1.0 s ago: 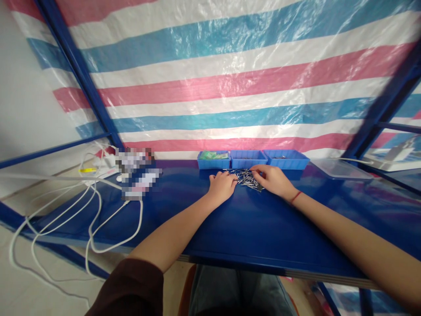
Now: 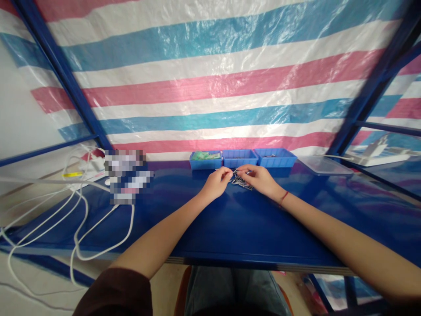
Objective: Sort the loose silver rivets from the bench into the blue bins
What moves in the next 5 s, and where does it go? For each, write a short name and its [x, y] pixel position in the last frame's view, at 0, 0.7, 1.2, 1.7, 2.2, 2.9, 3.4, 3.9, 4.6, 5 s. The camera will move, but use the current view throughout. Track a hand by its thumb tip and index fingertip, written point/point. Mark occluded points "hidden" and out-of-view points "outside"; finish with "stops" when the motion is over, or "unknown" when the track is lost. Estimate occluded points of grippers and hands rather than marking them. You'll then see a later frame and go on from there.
silver rivet: [235, 171] [237, 171] [236, 164] [272, 156] hidden hidden hidden hidden hidden hidden
silver rivet: hidden hidden hidden hidden hidden hidden [235, 173] [235, 172] [238, 168] [272, 156]
left hand: [231, 174]/[233, 176] [237, 176]/[236, 174] [234, 172]/[231, 165] [230, 185]/[218, 174] [238, 188]/[230, 173] [234, 181]/[235, 180] [234, 173]/[234, 174] [234, 171]/[234, 171] [233, 171]/[233, 168] [232, 186]/[232, 180]
right hand: [239, 173]/[236, 172] [237, 172]/[238, 171] [244, 166]/[244, 170] [269, 155]/[269, 163] [245, 187]/[246, 179] [239, 179]/[238, 181] [236, 176]/[236, 181] [236, 175]/[233, 177] [242, 167]/[243, 169] [273, 151]/[276, 149]

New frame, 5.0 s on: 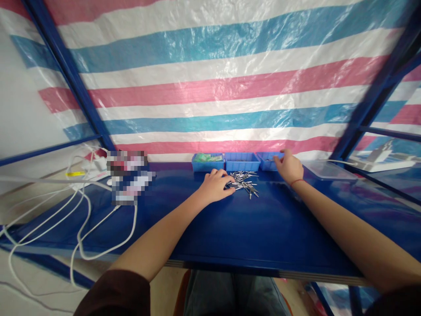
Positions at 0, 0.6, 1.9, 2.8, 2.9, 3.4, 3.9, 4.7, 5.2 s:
silver rivet: hidden hidden [237, 173] [277, 148] [278, 160] hidden hidden hidden hidden
silver rivet: hidden hidden hidden hidden hidden hidden [237, 174] [238, 170] [264, 159]
left hand: [234, 189]/[234, 183] [234, 180]/[236, 182] [236, 174]/[236, 172] [231, 185]/[233, 182] [226, 188]/[230, 186] [230, 185]/[230, 189] [239, 176]/[239, 179] [236, 174]/[235, 171] [239, 185]/[240, 182]
right hand: [275, 155]/[278, 152] [247, 173]/[246, 174] [239, 176]/[239, 175] [276, 154]/[276, 151] [280, 156]/[281, 152] [256, 169]/[254, 171] [238, 176]/[237, 176] [245, 174]/[240, 174] [265, 158]/[264, 163]

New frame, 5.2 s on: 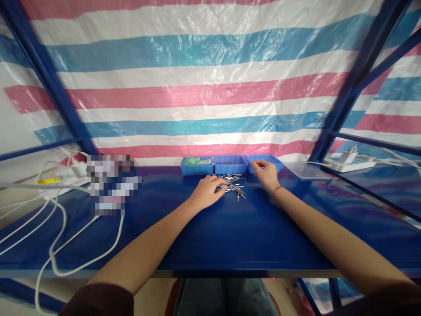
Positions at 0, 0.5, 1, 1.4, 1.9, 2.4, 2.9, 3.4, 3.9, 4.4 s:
silver rivet: hidden hidden hidden [228, 179] [227, 178] [225, 176] [255, 164] hidden hidden hidden
silver rivet: hidden hidden hidden [223, 203] [223, 203] [223, 203] [223, 203] [210, 206] [217, 187] [224, 181]
left hand: [227, 188]/[228, 186] [232, 195]/[230, 189] [228, 189]/[227, 190] [225, 180]/[228, 182] [228, 181]/[229, 181] [224, 178]/[223, 178] [210, 178]/[211, 180] [217, 202]/[216, 203] [217, 193]/[226, 181] [225, 184]/[222, 167]
right hand: [251, 162]/[251, 166] [252, 166]/[250, 163] [233, 177]/[229, 177] [230, 180]/[227, 179] [229, 177]/[228, 177] [230, 178]/[229, 178] [255, 162]/[255, 166] [261, 161]/[259, 163] [230, 182]/[229, 186] [226, 180]/[225, 183]

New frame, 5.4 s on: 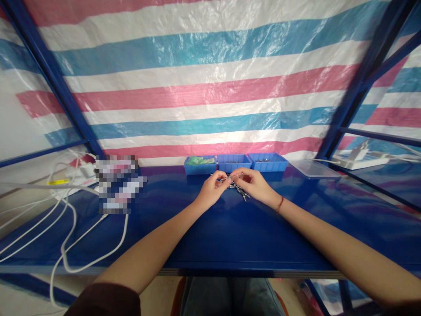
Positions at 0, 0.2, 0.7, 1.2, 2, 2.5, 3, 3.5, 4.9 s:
silver rivet: [230, 178] [231, 178] [266, 161] hidden hidden hidden hidden hidden hidden
silver rivet: hidden hidden hidden hidden [231, 181] [230, 179] [231, 176] [267, 160] hidden
silver rivet: hidden hidden hidden hidden [234, 197] [234, 197] [234, 197] hidden [231, 176]
left hand: [231, 181]/[227, 182] [231, 180]/[227, 181] [229, 184]/[230, 181] [239, 197]/[246, 197] [231, 183]/[230, 181] [229, 178]/[228, 179] [228, 178]/[228, 180] [235, 197]/[234, 196] [232, 179]/[230, 179]
right hand: [232, 178]/[230, 178] [233, 179]/[231, 181] [264, 158]/[264, 164] [258, 162]/[256, 162] [231, 185]/[230, 189] [230, 183]/[230, 187] [234, 179]/[231, 178] [267, 158]/[267, 156] [234, 177]/[233, 177]

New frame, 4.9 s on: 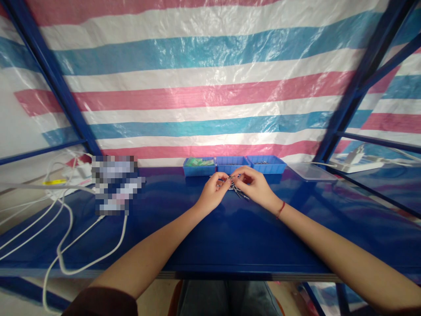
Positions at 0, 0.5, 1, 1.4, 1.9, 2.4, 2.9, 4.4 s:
silver rivet: [231, 178] [231, 173] [268, 163] hidden hidden hidden hidden hidden
silver rivet: hidden hidden hidden hidden hidden [229, 180] [228, 179] [268, 160]
left hand: [231, 181]/[229, 181] [229, 180]/[225, 177] [218, 180]/[220, 175] [220, 189]/[221, 190] [225, 186]/[231, 181] [229, 182]/[226, 172] [227, 180]/[226, 181] [227, 191]/[229, 190]
right hand: [233, 179]/[233, 179] [234, 177]/[233, 180] [267, 160]/[261, 160] [248, 171]/[246, 169] [229, 191]/[226, 193] [226, 188]/[232, 195] [227, 186]/[228, 190] [268, 163]/[267, 159]

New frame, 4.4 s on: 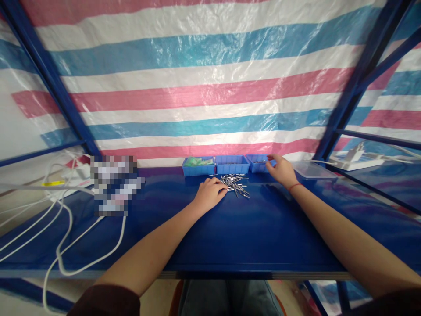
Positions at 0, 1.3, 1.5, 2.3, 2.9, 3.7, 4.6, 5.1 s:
silver rivet: hidden [229, 178] [229, 177] [231, 168] [269, 165] hidden hidden hidden
left hand: [226, 191]/[228, 189] [229, 179]/[232, 183] [229, 179]/[232, 182] [229, 184]/[230, 180] [230, 192]/[230, 195] [229, 182]/[225, 175] [227, 179]/[227, 178] [226, 178]/[226, 178]
right hand: [267, 162]/[266, 157] [229, 178]/[229, 178] [230, 178]/[229, 177] [236, 170]/[236, 174] [271, 161]/[268, 161] [226, 186]/[227, 190] [227, 184]/[227, 186] [231, 179]/[232, 177]

